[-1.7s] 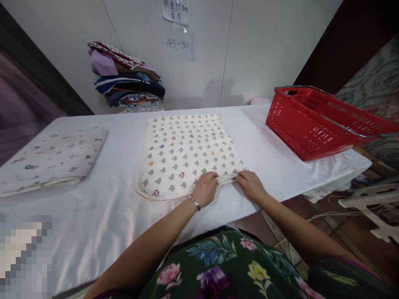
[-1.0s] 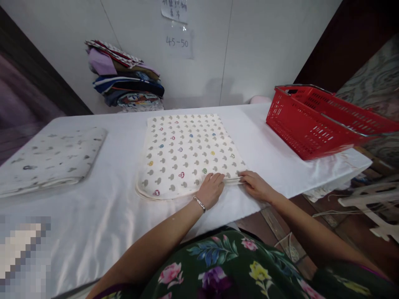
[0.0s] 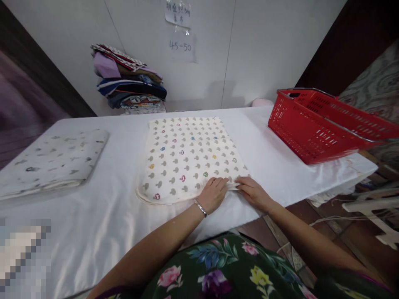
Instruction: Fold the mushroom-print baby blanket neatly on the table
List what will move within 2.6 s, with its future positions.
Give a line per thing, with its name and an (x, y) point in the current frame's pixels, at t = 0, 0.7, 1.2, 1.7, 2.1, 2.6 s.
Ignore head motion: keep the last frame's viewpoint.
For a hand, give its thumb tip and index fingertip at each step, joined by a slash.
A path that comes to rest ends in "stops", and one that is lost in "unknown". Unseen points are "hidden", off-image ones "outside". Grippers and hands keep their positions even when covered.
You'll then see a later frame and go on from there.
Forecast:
right hand: (240, 191)/(235, 190) (239, 188)/(234, 186) (239, 190)/(236, 190) (239, 191)/(235, 191) (240, 189)/(235, 187) (235, 182)/(231, 184)

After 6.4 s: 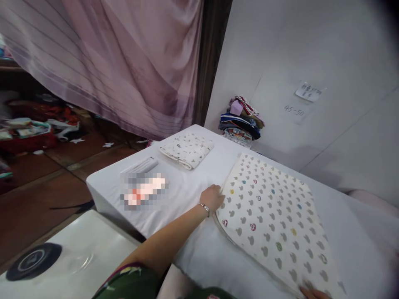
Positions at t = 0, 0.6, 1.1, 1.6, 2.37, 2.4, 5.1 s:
mushroom-print baby blanket: (274, 212) (269, 205) (266, 201) (262, 204) stops

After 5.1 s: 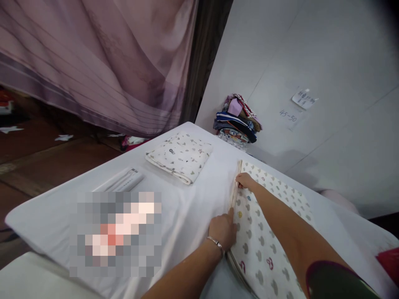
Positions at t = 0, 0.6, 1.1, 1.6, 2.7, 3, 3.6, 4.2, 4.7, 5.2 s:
left hand: (233, 226)/(232, 211) (234, 226)/(232, 212) (234, 226)/(231, 210) (234, 226)/(232, 211) (233, 215)/(231, 212) (235, 218)/(229, 211) stops

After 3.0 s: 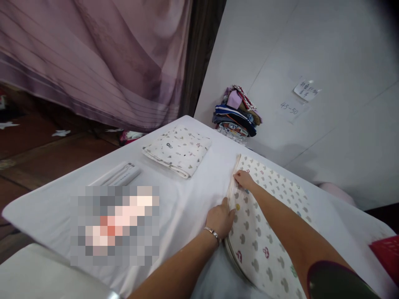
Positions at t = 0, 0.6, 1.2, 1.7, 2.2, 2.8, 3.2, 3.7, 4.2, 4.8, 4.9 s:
right hand: (235, 175)/(236, 178) (237, 188)/(232, 187) (236, 189)/(232, 189) (235, 188)/(233, 190) (234, 188)/(231, 188) (237, 189)/(237, 192) (234, 188)/(231, 187) (237, 188)/(234, 189) stops

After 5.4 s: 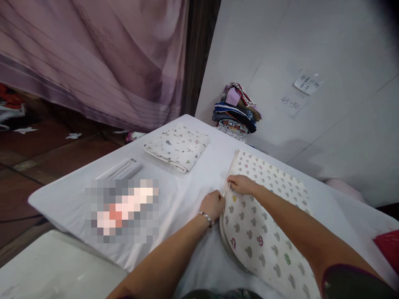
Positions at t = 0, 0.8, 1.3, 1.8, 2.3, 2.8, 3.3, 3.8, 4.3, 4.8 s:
mushroom-print baby blanket: (270, 210) (270, 211) (271, 211) (272, 206) (276, 213) (281, 213) (278, 212) (277, 214) (283, 217) (291, 227)
left hand: (220, 198)/(221, 201) (220, 196)/(220, 199) (224, 201)/(221, 201) (222, 202)/(220, 198) (223, 199)/(219, 196) (231, 200)/(221, 196) (232, 217)/(220, 201) (223, 218)/(217, 204) (221, 218)/(215, 204) (227, 216)/(226, 212)
right hand: (233, 184)/(228, 185) (231, 187)/(228, 188) (230, 186)/(228, 184) (226, 188)/(224, 180) (236, 237)/(234, 217) (277, 276)/(272, 248) outside outside/(344, 295) (318, 294)/(309, 274) (227, 248)/(230, 219)

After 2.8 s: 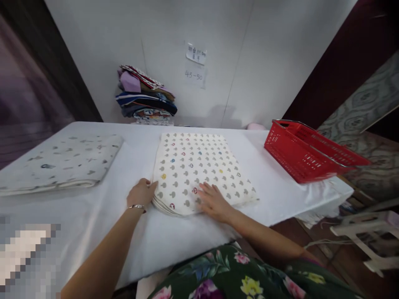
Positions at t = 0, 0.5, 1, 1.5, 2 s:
mushroom-print baby blanket: (198, 166) (199, 167) (200, 168) (204, 168) (205, 171)
left hand: (157, 182)/(150, 184) (162, 194)/(150, 189) (154, 200)/(148, 193) (153, 201)/(146, 195) (157, 197)/(158, 194)
right hand: (202, 207)/(198, 192) (256, 187)/(256, 184) (251, 191)/(251, 187) (232, 197)/(229, 190) (160, 218)/(156, 197)

